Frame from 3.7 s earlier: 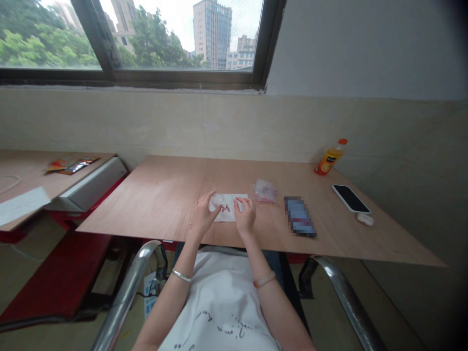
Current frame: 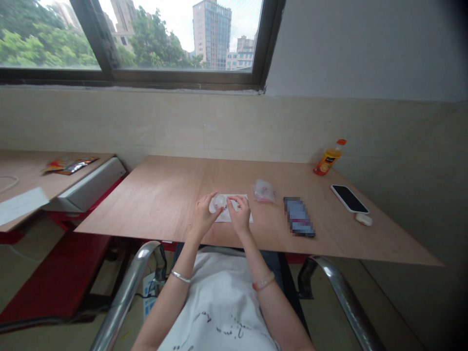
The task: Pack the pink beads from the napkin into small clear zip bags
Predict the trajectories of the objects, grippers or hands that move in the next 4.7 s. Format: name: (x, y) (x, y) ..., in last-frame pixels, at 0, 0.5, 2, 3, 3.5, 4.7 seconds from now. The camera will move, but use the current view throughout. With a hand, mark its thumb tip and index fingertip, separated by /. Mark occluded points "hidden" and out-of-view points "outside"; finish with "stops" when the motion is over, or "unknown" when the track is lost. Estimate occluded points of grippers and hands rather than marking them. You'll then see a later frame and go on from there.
right hand: (229, 200)/(228, 200) (223, 211)/(226, 213) (231, 198)/(230, 198) (224, 210)/(222, 206) (224, 209)/(224, 210) (228, 209)/(227, 206)

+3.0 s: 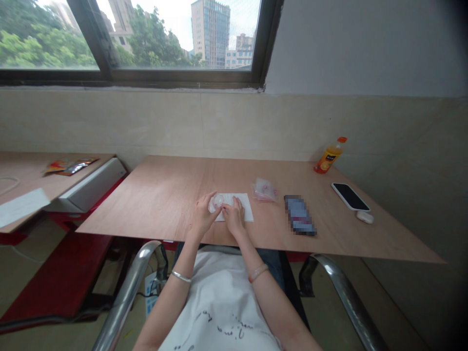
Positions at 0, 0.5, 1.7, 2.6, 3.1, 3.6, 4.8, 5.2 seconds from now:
pink beads: (226, 207) (226, 207) (226, 207) (226, 207) (226, 207) (226, 207) hidden (235, 203)
right hand: (225, 209)/(222, 206) (225, 209)/(225, 209) (229, 208)/(228, 206) (229, 197)/(229, 197) (233, 199)/(236, 199) (231, 209)/(230, 209) (229, 206)/(230, 202) (235, 202)/(233, 201)

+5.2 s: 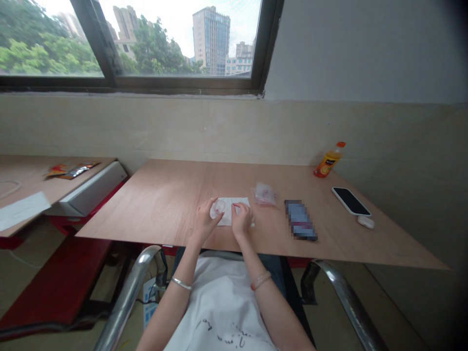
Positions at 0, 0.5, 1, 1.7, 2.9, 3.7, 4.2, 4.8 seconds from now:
small clear zip bag: (218, 208) (217, 207) (217, 207) (216, 208) (225, 212) stops
pink beads: (235, 207) (222, 204) hidden hidden (226, 218) stops
left hand: (221, 213)/(218, 199) (220, 211)/(218, 198) (220, 211)/(219, 198) (219, 210)/(217, 197) (218, 203)/(220, 208) (223, 202)/(222, 206) (227, 203)/(227, 204) (227, 204)/(227, 205)
right hand: (235, 206)/(233, 205) (224, 204)/(223, 202) (225, 205)/(222, 204) (222, 207)/(221, 204) (233, 201)/(233, 197) (230, 204)/(229, 206) stops

